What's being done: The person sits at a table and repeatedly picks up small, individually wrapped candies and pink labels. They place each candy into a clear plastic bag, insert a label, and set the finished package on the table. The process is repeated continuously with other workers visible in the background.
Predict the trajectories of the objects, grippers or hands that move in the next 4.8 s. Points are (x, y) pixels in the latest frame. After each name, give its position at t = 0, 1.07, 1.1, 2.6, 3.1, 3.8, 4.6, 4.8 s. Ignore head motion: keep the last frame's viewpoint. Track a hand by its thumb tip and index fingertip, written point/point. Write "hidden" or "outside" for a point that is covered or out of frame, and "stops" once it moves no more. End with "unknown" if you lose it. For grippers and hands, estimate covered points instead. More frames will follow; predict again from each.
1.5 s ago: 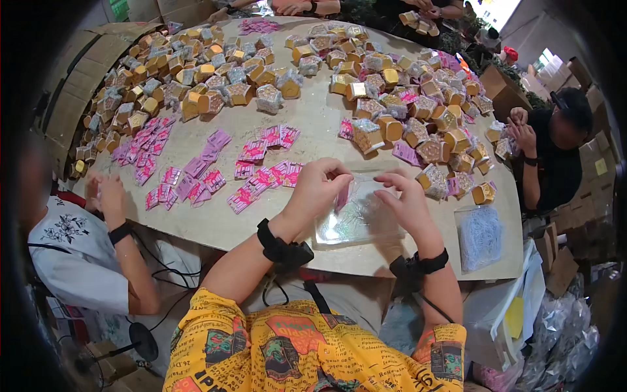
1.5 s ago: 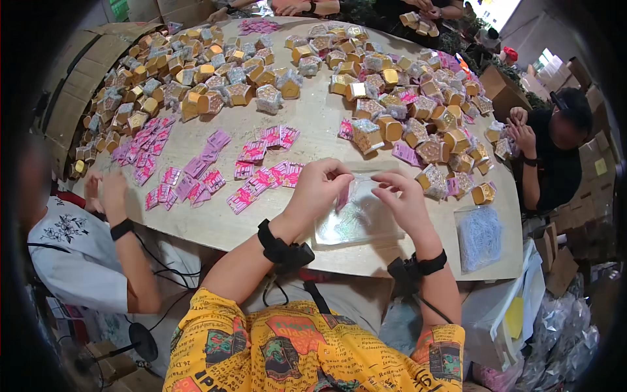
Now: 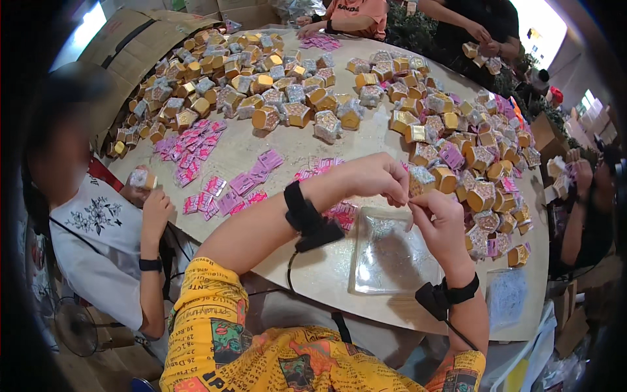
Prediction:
pink paper tag: (409, 221) (361, 200) (360, 200) (348, 202) (356, 203) hidden hidden hidden
gold house ornament with glitter roof: (327, 125) (322, 138) (321, 142) (332, 155) (340, 161) hidden hidden hidden
pink paper tag: hidden hidden hidden hidden hidden (345, 212) (340, 194) (338, 200)
left hand: (403, 199)/(400, 204) (309, 136)/(316, 118) (308, 143)/(319, 126) (324, 148)/(323, 143) (332, 154)/(335, 151) (346, 223)/(346, 202) (336, 191)/(345, 193) (334, 198)/(345, 196)
right hand: (414, 208)/(415, 205) (361, 171)/(362, 170) (354, 168)/(355, 165) (351, 182)/(350, 182) (357, 177)/(357, 182) (393, 258)/(391, 250) (412, 240)/(413, 237) (397, 259)/(399, 250)

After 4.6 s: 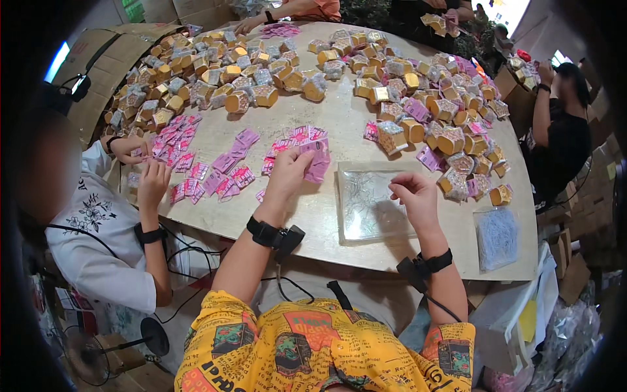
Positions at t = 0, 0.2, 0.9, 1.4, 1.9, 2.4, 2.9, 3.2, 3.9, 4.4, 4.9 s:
pink paper tag: (315, 154) (314, 160) (324, 164) (331, 163) (328, 166) (322, 161) (308, 141) (318, 150) (339, 173) (368, 177) (378, 169)
pink paper tag: (316, 170) (317, 179) (321, 176) (327, 179) (326, 180) (316, 176) (306, 172) stops
left hand: (311, 152)/(320, 153) (309, 157)/(320, 155) (312, 158)/(319, 149) (320, 159)/(325, 151) (315, 163)/(320, 155) (319, 147)/(320, 142) (298, 135)/(304, 133) (311, 138)/(318, 138) (332, 146)/(339, 133) (340, 154)/(339, 151) (360, 132)/(357, 140)
right hand: (391, 186)/(391, 182) (380, 209)/(380, 201) (383, 190)/(384, 188) (353, 169)/(354, 167) (342, 158)/(343, 155) (329, 155)/(328, 143) (320, 145)/(319, 136) (325, 140)/(322, 135) (343, 143)/(341, 146) (357, 149)/(355, 151) (371, 143)/(370, 137)

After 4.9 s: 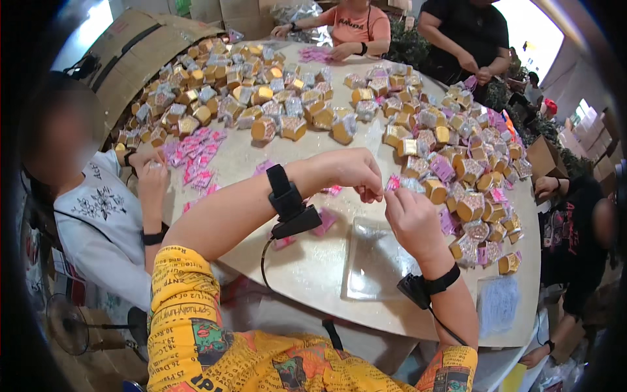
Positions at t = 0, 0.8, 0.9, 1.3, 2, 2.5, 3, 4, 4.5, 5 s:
pink paper tag: (393, 233) (413, 223) (410, 215) hidden hidden hidden hidden (372, 235) hidden hidden
gold house ornament with glitter roof: (343, 128) (359, 118) (367, 134) (347, 176) (349, 183) (350, 184) (354, 193) (358, 205) hidden hidden
pink paper tag: (323, 221) (323, 221) (323, 221) (323, 221) (323, 221) (323, 221) (323, 221) (323, 223) (323, 223) (308, 215)
left hand: (382, 192)/(378, 199) (357, 122)/(350, 103) (365, 140)/(365, 115) (339, 189)/(356, 160) (342, 190)/(360, 170) (343, 189)/(365, 173) (344, 198)/(366, 179) (349, 216)/(371, 179) (316, 223)/(319, 219) (319, 196)/(319, 196)
right hand: (391, 205)/(391, 200) (418, 199)/(417, 194) (417, 189)/(416, 185) (372, 188)/(372, 186) (368, 198)/(374, 199) (368, 199)/(374, 198) (367, 201)/(371, 200) (366, 210)/(374, 214) (399, 262)/(400, 251) (394, 264)/(395, 261)

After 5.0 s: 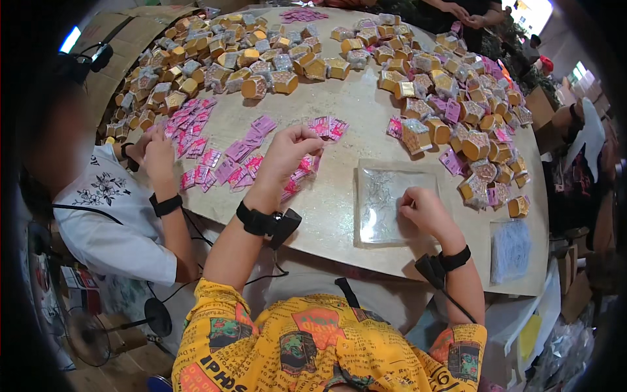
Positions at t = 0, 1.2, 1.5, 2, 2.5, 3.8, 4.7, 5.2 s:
pink paper tag: (312, 160) (383, 162) (376, 162) (378, 161) hidden hidden (380, 169) (380, 180)
left hand: (322, 141)/(321, 142) (401, 187)/(412, 179) (403, 188)/(409, 178) (404, 181)/(416, 172) (399, 181)/(398, 182) (419, 170)/(418, 164) (383, 155)/(385, 159) (384, 157)/(388, 162)
right hand: (405, 209)/(406, 205) (415, 189)/(415, 190) (415, 188)/(416, 188) (412, 181)/(412, 178) (417, 180)/(416, 177) (437, 159)/(435, 150) (406, 153)/(405, 150) (411, 153)/(407, 148)

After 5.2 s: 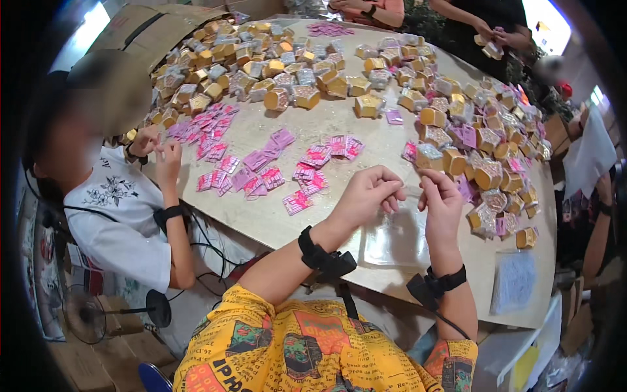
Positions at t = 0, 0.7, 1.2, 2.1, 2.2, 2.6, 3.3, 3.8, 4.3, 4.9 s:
pink paper tag: (390, 204) hidden hidden (398, 203) (397, 204) (407, 202) hidden hidden hidden hidden
left hand: (397, 181)/(401, 187) (407, 182)/(408, 185) (409, 181)/(412, 186) (400, 187)/(402, 188) (399, 187)/(402, 188) (401, 194)/(404, 192) (415, 216)/(414, 205) (428, 202)/(424, 197) (438, 183)/(433, 189) (382, 99)/(375, 92)
right hand: (424, 179)/(421, 174) (419, 190)/(419, 177) (428, 191)/(428, 178) (416, 195)/(416, 192) (417, 193)/(417, 191) (420, 194)/(411, 186) (433, 208)/(427, 209) (444, 205)/(441, 205) (443, 199)/(444, 182) (460, 202)/(463, 195)

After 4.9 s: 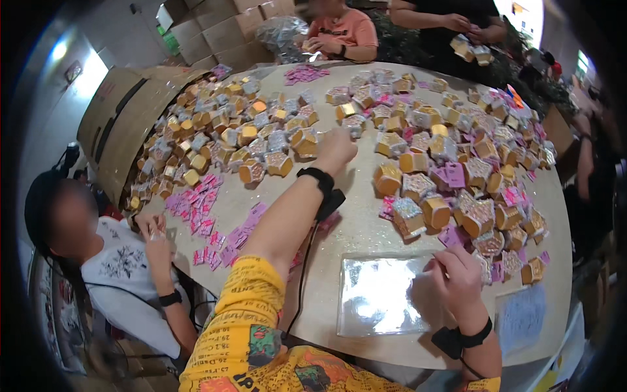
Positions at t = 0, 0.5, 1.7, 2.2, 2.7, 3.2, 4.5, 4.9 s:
gold house ornament with glitter roof: (306, 144) (295, 139) (320, 248) (323, 250) (327, 249) (328, 252) (342, 271) (339, 273)
left hand: (355, 150)/(347, 143) (298, 134)/(289, 122) (327, 261)/(320, 233) (322, 260)/(320, 235) (326, 261)/(325, 235) (325, 263)/(327, 238) (344, 288)/(344, 258) (342, 291)/(341, 259)
right hand: (438, 263)/(439, 257) (432, 265)/(428, 259) (346, 261)/(348, 258) (348, 262)/(349, 259) (351, 262)/(354, 259) (353, 262)/(354, 259) (357, 278)/(364, 278) (358, 277)/(362, 280)

